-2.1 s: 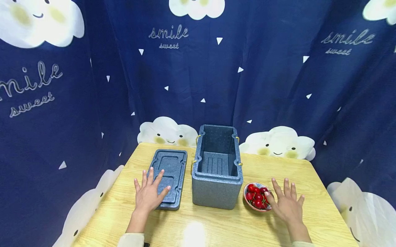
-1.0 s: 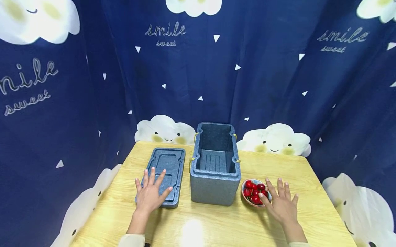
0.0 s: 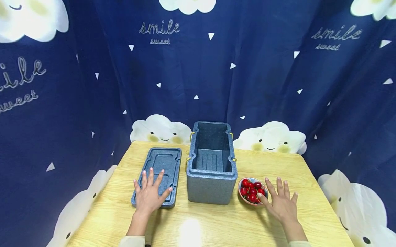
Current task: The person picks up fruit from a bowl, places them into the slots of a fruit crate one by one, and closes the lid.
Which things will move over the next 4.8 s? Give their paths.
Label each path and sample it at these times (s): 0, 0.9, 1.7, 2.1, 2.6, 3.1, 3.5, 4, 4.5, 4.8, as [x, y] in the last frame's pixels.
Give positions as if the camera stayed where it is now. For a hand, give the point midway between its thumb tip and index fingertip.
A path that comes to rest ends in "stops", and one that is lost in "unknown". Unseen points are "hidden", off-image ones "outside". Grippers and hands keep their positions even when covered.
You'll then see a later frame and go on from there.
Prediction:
left hand: [169, 179] [171, 183] [182, 181] [188, 178] [192, 174] [191, 169] [195, 167] [198, 165] stops
right hand: [264, 186] [263, 188] [260, 189] [256, 185] [252, 181] [250, 180] [248, 180] stops

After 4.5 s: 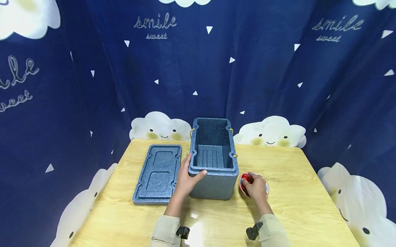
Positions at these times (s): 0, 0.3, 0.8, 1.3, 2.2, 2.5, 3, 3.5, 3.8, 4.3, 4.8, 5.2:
red cherry: [245, 177] [246, 178] [246, 178] [251, 175] [251, 164] [250, 158] [246, 151] [241, 147] [234, 141] [221, 138] [216, 142] [212, 145]
right hand: [247, 177] [247, 177] [247, 177] [252, 174] [252, 163] [251, 157] [247, 151] [241, 146] [235, 142] [223, 140] [218, 143] [214, 146]

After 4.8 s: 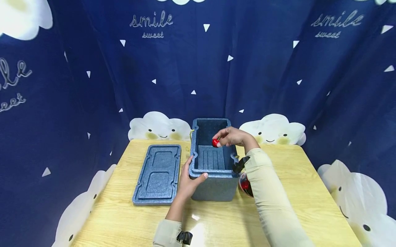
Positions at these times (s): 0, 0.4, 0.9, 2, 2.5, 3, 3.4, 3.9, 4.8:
red cherry: [215, 143] [211, 145] [212, 148] [213, 166] stops
right hand: [217, 143] [214, 146] [215, 148] [230, 148] [240, 155] [246, 165] [248, 170] [250, 177] [251, 183]

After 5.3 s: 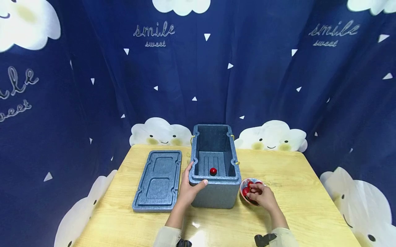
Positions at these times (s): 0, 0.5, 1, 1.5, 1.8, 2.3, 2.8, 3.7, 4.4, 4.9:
red cherry: hidden [253, 192] [253, 192] [248, 189] [250, 184] [252, 177] [251, 171] [248, 160] [243, 153] [236, 150]
right hand: [250, 190] [248, 192] [248, 192] [250, 190] [253, 185] [254, 176] [254, 171] [251, 160] [246, 154] [239, 150]

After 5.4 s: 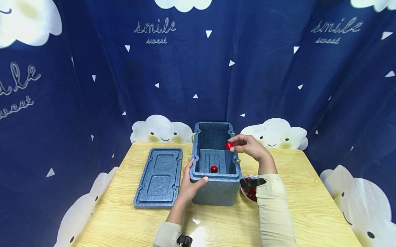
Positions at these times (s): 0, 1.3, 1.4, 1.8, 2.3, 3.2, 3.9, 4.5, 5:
red cherry: [229, 146] [213, 152] [213, 153] hidden hidden hidden hidden hidden hidden
right hand: [231, 146] [215, 153] [214, 152] [217, 149] [235, 156] [252, 175] [259, 180] [259, 184] [263, 185]

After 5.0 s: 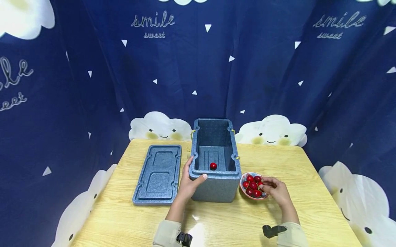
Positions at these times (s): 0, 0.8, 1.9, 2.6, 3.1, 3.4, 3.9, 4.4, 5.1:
red cherry: [261, 186] [261, 185] [265, 175] [258, 159] [254, 151] [252, 147] [245, 143] [236, 139] [223, 142]
right hand: [263, 182] [264, 184] [267, 174] [260, 158] [256, 150] [254, 146] [246, 143] [237, 139] [225, 142]

